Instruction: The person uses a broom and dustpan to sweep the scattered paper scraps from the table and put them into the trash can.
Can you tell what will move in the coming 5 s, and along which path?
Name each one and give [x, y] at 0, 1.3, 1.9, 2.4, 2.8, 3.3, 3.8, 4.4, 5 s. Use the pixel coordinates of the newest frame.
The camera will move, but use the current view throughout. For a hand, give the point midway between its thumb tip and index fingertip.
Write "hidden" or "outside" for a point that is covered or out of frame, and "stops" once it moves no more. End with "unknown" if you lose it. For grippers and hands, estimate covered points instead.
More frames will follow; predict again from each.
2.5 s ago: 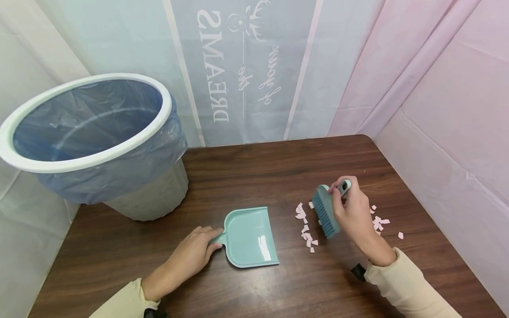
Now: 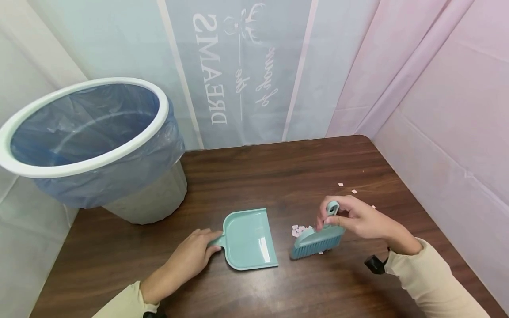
teal hand brush: [319, 238] [317, 205] [328, 203] [325, 207] [307, 211] [289, 222] [274, 234] [277, 224] [303, 221]
pile of pink paper scraps: [301, 231] [301, 228] [301, 228] [301, 228] [300, 228] [282, 230] [265, 234] [246, 239] [248, 239]
right hand: [329, 224] [333, 190] [337, 191] [326, 205] [312, 210] [293, 212] [278, 215] [289, 206] [317, 199]

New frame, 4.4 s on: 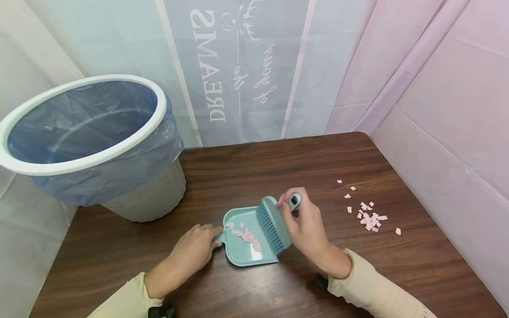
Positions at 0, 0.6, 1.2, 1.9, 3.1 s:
teal hand brush: [276, 221] [302, 217] [328, 210] [327, 210] hidden
right hand: [287, 203] [316, 196] [339, 190] [341, 189] unknown

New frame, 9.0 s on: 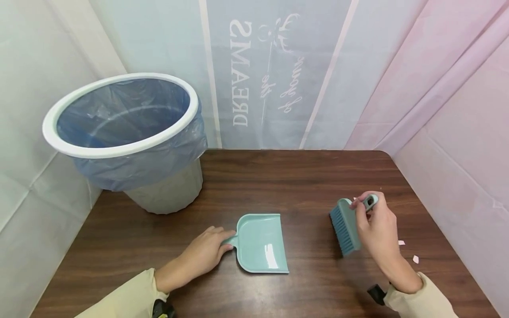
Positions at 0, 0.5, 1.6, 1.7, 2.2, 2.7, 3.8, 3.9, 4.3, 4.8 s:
teal hand brush: [348, 224] [387, 218] [417, 240] [412, 238] [394, 226] [384, 217] [371, 214] [373, 218] [373, 223] [361, 228]
pile of pink paper scraps: [401, 242] [401, 242] [401, 242] [401, 242] [377, 235] [371, 230] [371, 232] [371, 233] [367, 239] [354, 241]
right hand: [367, 202] [416, 197] [443, 213] [439, 211] [418, 202] [407, 193] [384, 207] [387, 210] [387, 211] [374, 212]

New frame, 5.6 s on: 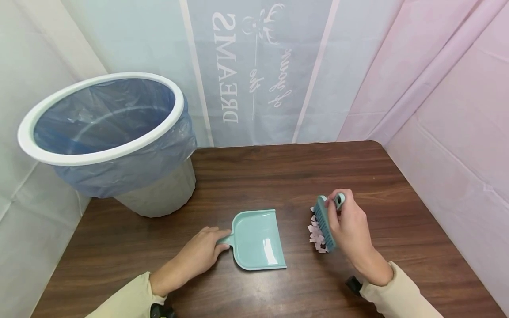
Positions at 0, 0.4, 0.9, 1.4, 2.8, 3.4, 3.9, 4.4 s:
teal hand brush: [325, 220] [320, 216] [309, 200] [313, 219] [320, 223] [342, 211] [343, 212] [331, 219]
pile of pink paper scraps: [317, 234] [306, 236] [306, 236] [306, 238] [301, 240] [302, 232] stops
right hand: [338, 200] [334, 196] [318, 201] [327, 217] [335, 204] [358, 194] [354, 204] [341, 205]

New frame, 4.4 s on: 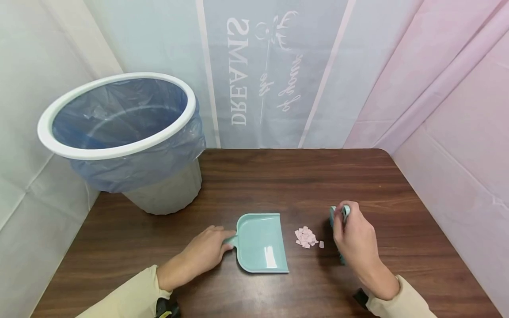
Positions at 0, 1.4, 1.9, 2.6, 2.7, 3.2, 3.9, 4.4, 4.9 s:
teal hand brush: [336, 225] [285, 234] [295, 225] [290, 237] [293, 234] [301, 236] [305, 232] [298, 232] [294, 243]
pile of pink paper scraps: [306, 237] [273, 240] [270, 243] [269, 243] [269, 243] [269, 243] [267, 240] stops
right hand: [347, 212] [296, 218] [310, 209] [305, 213] [309, 210] [308, 213] [314, 208] [312, 207] [305, 215]

